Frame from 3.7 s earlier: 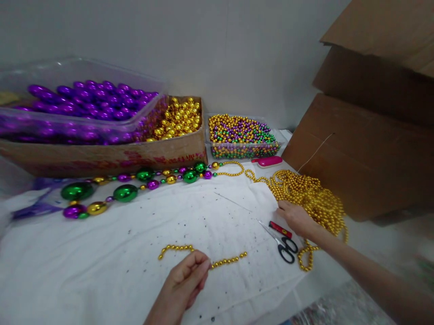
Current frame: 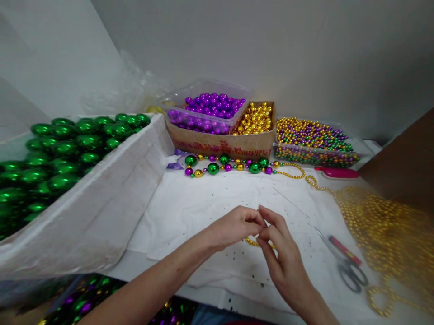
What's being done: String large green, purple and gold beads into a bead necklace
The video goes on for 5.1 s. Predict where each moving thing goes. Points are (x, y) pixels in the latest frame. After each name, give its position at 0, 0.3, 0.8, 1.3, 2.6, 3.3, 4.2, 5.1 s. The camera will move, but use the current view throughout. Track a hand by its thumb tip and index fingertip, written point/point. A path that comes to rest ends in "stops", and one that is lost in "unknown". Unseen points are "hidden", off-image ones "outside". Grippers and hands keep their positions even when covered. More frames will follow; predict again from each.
left hand: (267, 234)/(268, 234) (261, 227)/(262, 229) (262, 220)/(264, 224) (264, 229)/(262, 232) (268, 231)/(269, 237) (273, 239)/(271, 250) (249, 234)/(246, 243) (263, 210)/(265, 199)
right hand: (264, 239)/(258, 245) (267, 232)/(261, 236) (270, 220)/(267, 226) (271, 224)/(264, 223) (273, 237)/(267, 235) (292, 223)/(290, 223) (314, 214)/(313, 222) (349, 268)/(345, 266)

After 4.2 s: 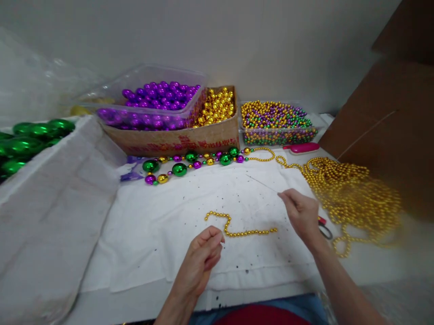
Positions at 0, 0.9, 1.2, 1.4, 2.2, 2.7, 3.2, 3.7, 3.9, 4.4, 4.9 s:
short strand of gold beads on thread: (229, 232) (229, 232) (229, 232) (229, 232) (229, 232) (222, 220) (238, 198) (246, 203) (278, 206) (242, 221) (235, 222)
left hand: (221, 234)/(220, 244) (234, 205)/(235, 192) (286, 231)/(288, 229) (284, 238)/(287, 243) (273, 246)/(273, 251) (217, 221)/(214, 230) (237, 219)/(240, 229) (246, 228)/(246, 236) (245, 225)/(245, 232) (223, 225)/(222, 235) (212, 208)/(215, 204)
right hand: (281, 195)/(283, 203) (318, 232)/(315, 232) (318, 231)/(314, 232) (317, 232)/(313, 232) (298, 239)/(298, 242) unknown

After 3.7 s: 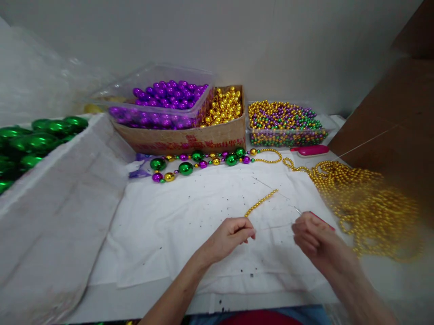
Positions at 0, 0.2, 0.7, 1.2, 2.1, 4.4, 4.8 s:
short strand of gold beads on thread: (255, 207) (289, 211) (252, 224) (259, 224) stops
black-handled scissors: (302, 215) (302, 215) (302, 215) (302, 215) (302, 215) (366, 304) (327, 285)
left hand: (253, 231)/(253, 240) (251, 227)/(251, 235) (229, 227)/(227, 236) (218, 208)/(221, 205) (293, 241)/(299, 246) (287, 236)/(288, 244) (298, 249)/(299, 258)
right hand: (309, 221)/(311, 231) (361, 209)/(370, 216) (393, 209)/(405, 219) (360, 217)/(354, 224) (305, 241)/(300, 243) outside/(353, 323) (342, 308)/(312, 290)

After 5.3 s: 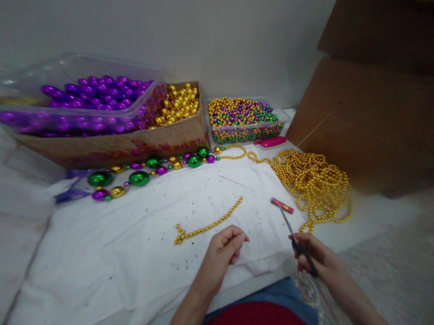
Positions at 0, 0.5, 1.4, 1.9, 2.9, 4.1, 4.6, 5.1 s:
short strand of gold beads on thread: (206, 228) (206, 228) (206, 228) (206, 228) (206, 228) hidden (246, 193) (258, 197)
black-handled scissors: (297, 244) (266, 204) stops
left hand: (245, 235)/(247, 244) (242, 241)/(243, 251) (232, 237)/(233, 246) (237, 245)/(238, 254) (211, 218)/(216, 222) unknown
right hand: (296, 255)/(291, 240) (266, 209)/(267, 203) (337, 237)/(333, 232) (309, 229)/(308, 233) (270, 208)/(269, 215) (268, 187)/(266, 190) (244, 187)/(239, 197) (222, 202)/(218, 202)

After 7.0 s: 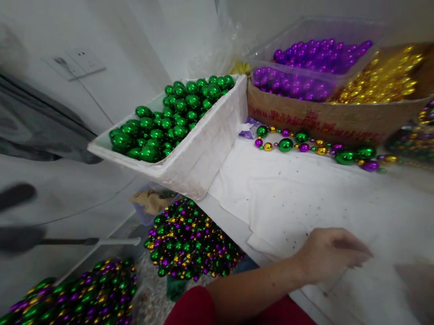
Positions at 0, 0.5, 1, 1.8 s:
long thin beading needle: (347, 269) (347, 269) (351, 275) (360, 278)
left hand: (374, 260)/(370, 254) (360, 255)/(356, 252) (367, 266)/(365, 264) (373, 272)/(370, 275)

